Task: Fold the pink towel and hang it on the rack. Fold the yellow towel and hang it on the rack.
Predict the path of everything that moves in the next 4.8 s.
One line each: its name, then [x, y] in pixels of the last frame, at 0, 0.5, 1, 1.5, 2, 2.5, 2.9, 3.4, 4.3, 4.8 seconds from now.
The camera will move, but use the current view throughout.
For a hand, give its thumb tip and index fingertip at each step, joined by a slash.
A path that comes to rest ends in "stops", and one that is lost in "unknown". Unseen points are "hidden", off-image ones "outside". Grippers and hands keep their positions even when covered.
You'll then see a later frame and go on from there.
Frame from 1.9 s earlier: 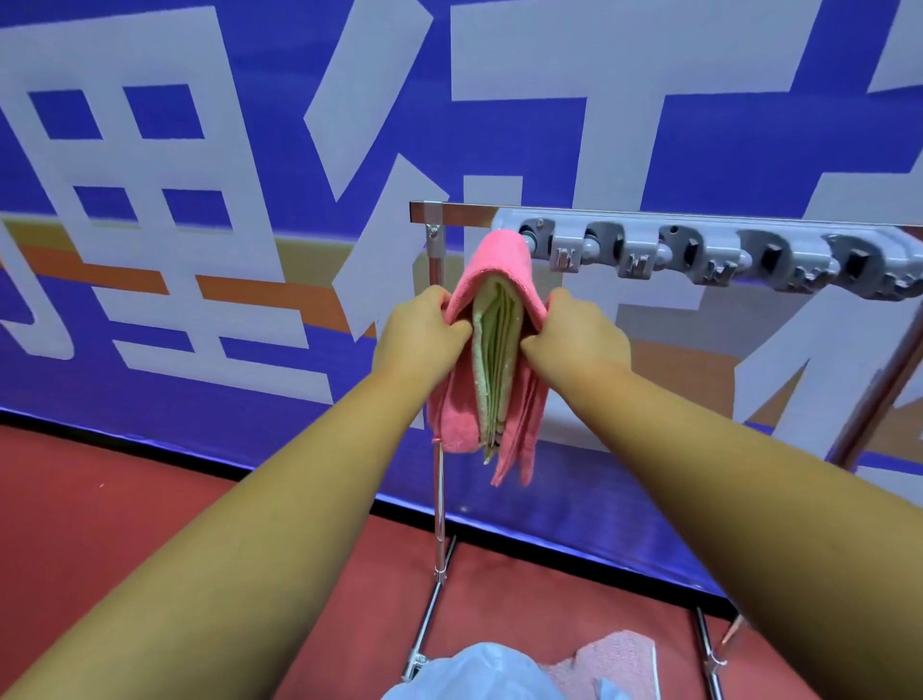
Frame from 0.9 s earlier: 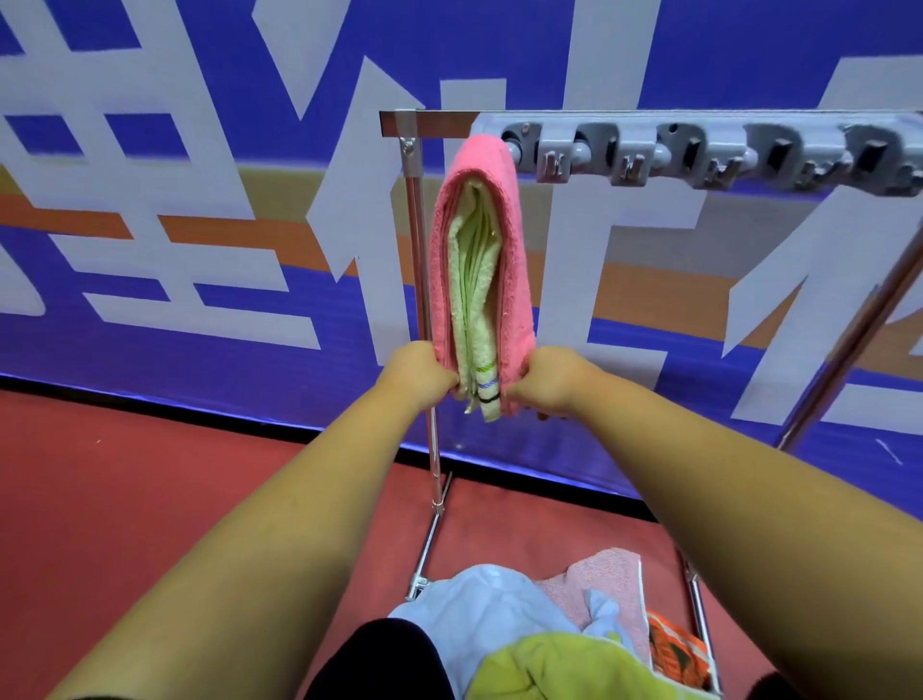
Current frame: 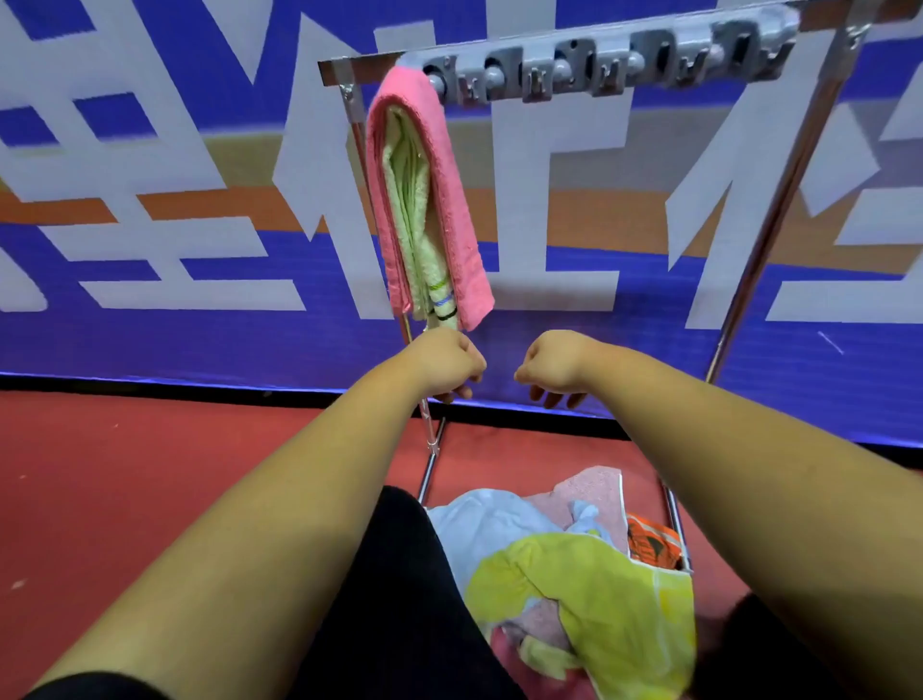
yellow towel: [598, 592] [598, 592] [563, 576] [554, 572] [563, 486] [537, 415] [523, 435] [526, 430] [538, 442] [540, 472]
left hand: [473, 367]/[475, 378] [507, 466]/[510, 474] [538, 583]/[516, 557] [534, 540]/[531, 536] [508, 475]/[489, 466] [503, 391]/[504, 372] [506, 393]/[520, 355] [517, 382]/[516, 380] [498, 386]/[488, 392] [522, 409]/[529, 404]
right hand: [526, 376]/[533, 389] [553, 486]/[556, 498] [568, 558]/[565, 542] [550, 557]/[558, 543] [557, 448]/[563, 440] [558, 413]/[558, 421] [527, 393]/[527, 390] [524, 373]/[530, 390] [597, 369]/[596, 384] [538, 397]/[539, 413]

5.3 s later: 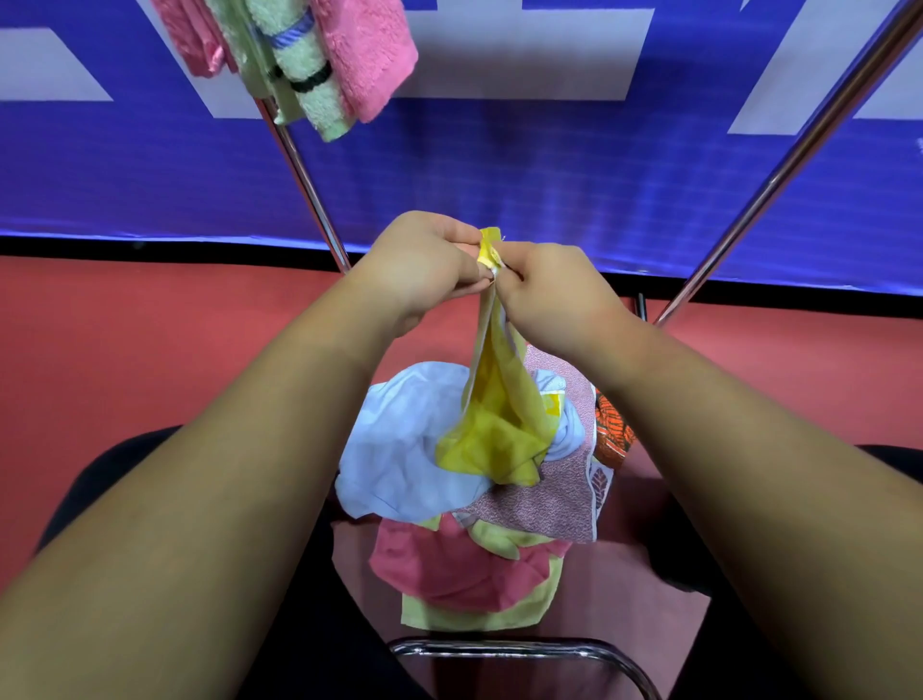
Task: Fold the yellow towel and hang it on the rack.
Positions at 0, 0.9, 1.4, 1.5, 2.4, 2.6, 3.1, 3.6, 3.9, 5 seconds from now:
left hand: [479, 282]/[487, 251] [463, 264]/[481, 213] [441, 287]/[421, 279] [429, 238]/[411, 230] unknown
right hand: [506, 268]/[496, 285] [514, 246]/[522, 276] [593, 232]/[571, 250] [639, 177]/[611, 198] unknown

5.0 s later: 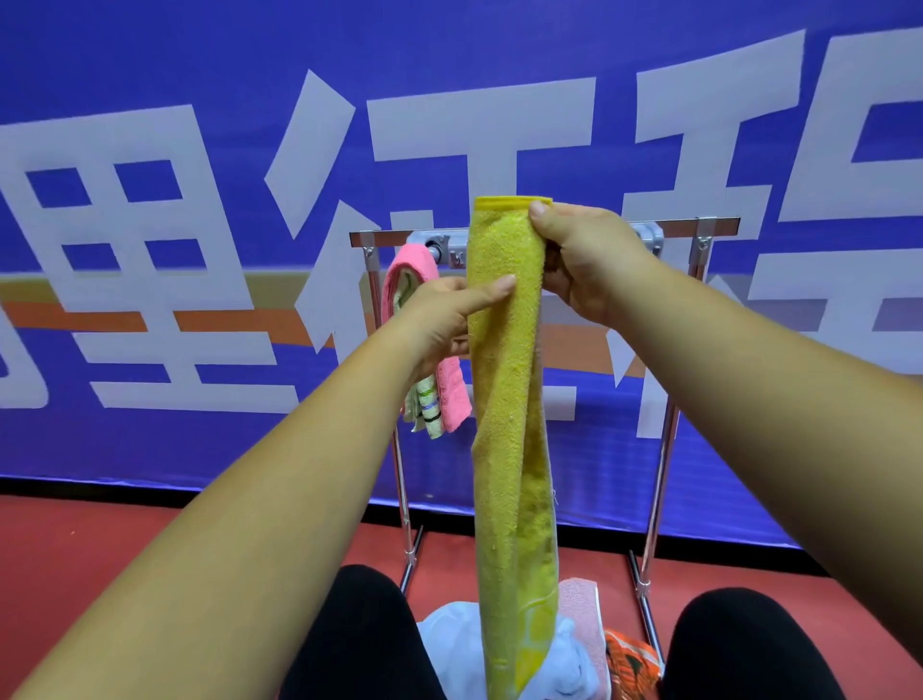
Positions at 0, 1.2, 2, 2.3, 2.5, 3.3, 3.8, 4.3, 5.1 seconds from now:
yellow towel: [511, 426] [514, 506] [512, 481] [502, 470] [500, 475] [503, 474] [517, 494] [535, 485] [538, 484]
left hand: [514, 283]/[502, 289] [512, 447]/[525, 474] [501, 453]/[511, 451] [490, 447]/[499, 442] [486, 441]/[495, 438] [487, 446]/[499, 438] [507, 455]/[519, 465] [526, 491]/[528, 495] [514, 526]/[493, 531]
right hand: [533, 214]/[516, 224] [525, 437]/[515, 444] [540, 456]/[525, 483] [511, 483]/[511, 501] [510, 474]/[503, 492] [503, 474]/[508, 489] [524, 464]/[516, 463] [539, 480]/[564, 470] [567, 464]/[552, 464]

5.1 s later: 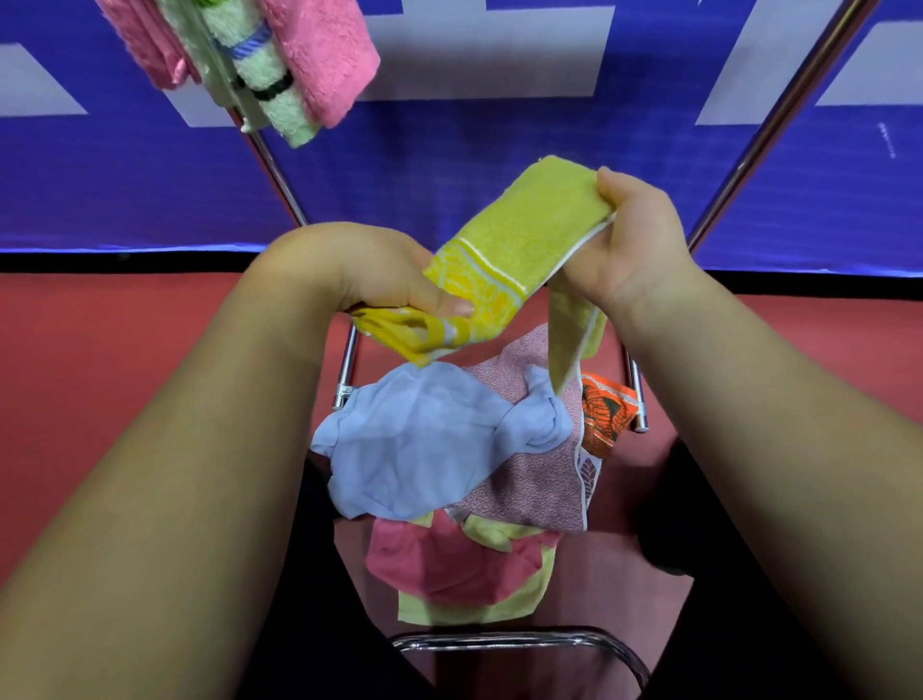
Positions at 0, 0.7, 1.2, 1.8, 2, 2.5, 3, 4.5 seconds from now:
yellow towel: [526, 231] [509, 184] [506, 181] [495, 182] [487, 114] outside outside outside
left hand: [481, 318]/[443, 322] [514, 235]/[512, 211] [471, 189]/[478, 159] [433, 187]/[434, 115] [379, 119]/[375, 103] unknown
right hand: [584, 186]/[553, 187] [568, 145]/[506, 200] [505, 240]/[520, 240] [561, 211]/[556, 210] [580, 119]/[567, 117] unknown

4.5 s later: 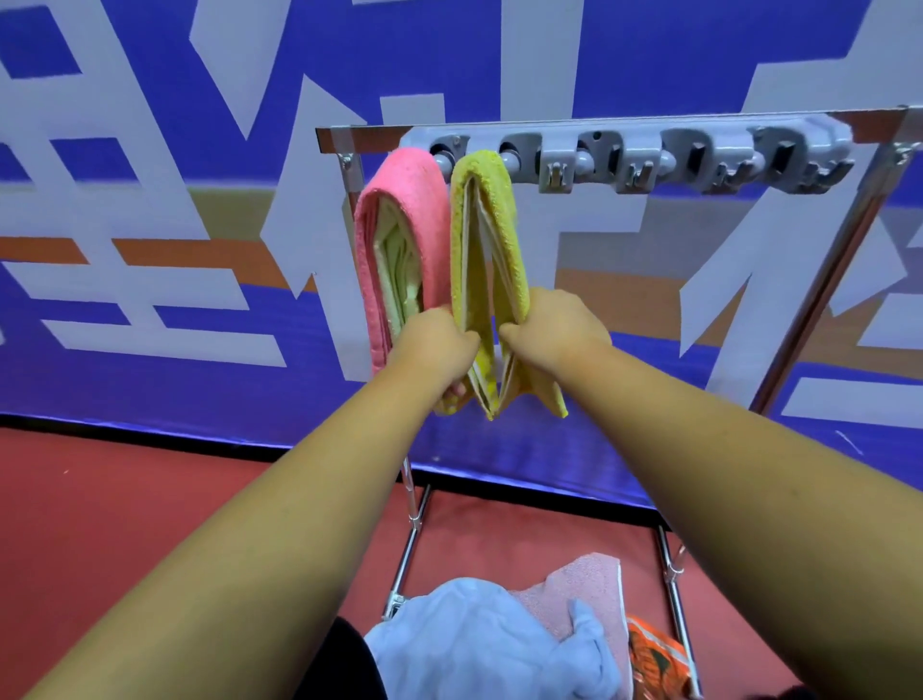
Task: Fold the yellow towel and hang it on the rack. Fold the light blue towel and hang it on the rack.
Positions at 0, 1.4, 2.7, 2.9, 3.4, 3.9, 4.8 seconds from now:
yellow towel: [493, 253] [502, 418] stops
light blue towel: [483, 647] [483, 647] [551, 642] [538, 617] [559, 565] [587, 653] [545, 608]
left hand: [466, 337]/[464, 351] [504, 576]/[505, 584] [555, 623]/[546, 624] [551, 583]/[544, 587] [539, 515]/[528, 471] [557, 562]/[562, 569] [552, 524]/[545, 532]
right hand: [501, 328]/[516, 326] [549, 573]/[548, 587] [571, 617]/[576, 607] [577, 580]/[578, 578] [611, 539]/[604, 546] [604, 551]/[599, 547] [569, 524]/[575, 533]

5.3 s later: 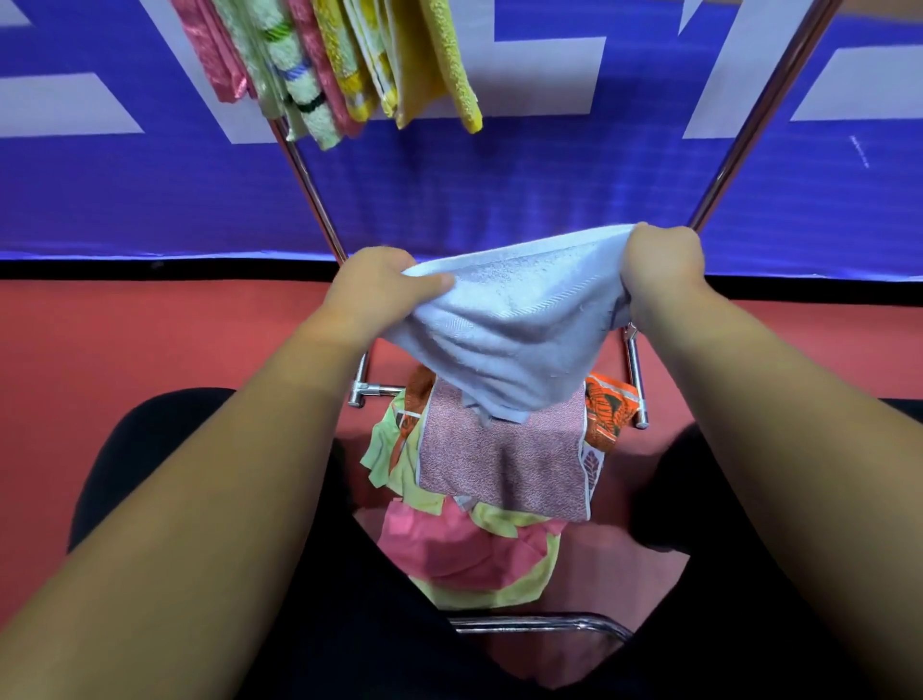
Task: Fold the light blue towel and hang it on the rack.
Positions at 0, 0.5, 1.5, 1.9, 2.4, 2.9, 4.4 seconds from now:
light blue towel: [516, 318] [510, 334] [496, 372] [496, 376] [498, 369] [495, 362] [499, 310]
left hand: [451, 278]/[405, 296] [450, 291]/[443, 279] [474, 318]/[479, 295] [475, 315]/[477, 292] [474, 297]/[472, 275] [492, 285]/[475, 290] [407, 167]/[411, 175]
right hand: [630, 270]/[628, 261] [578, 238]/[575, 243] [491, 294]/[478, 302] [493, 314]/[470, 311] [486, 286]/[476, 296] [494, 281]/[485, 281] [615, 136]/[601, 120]

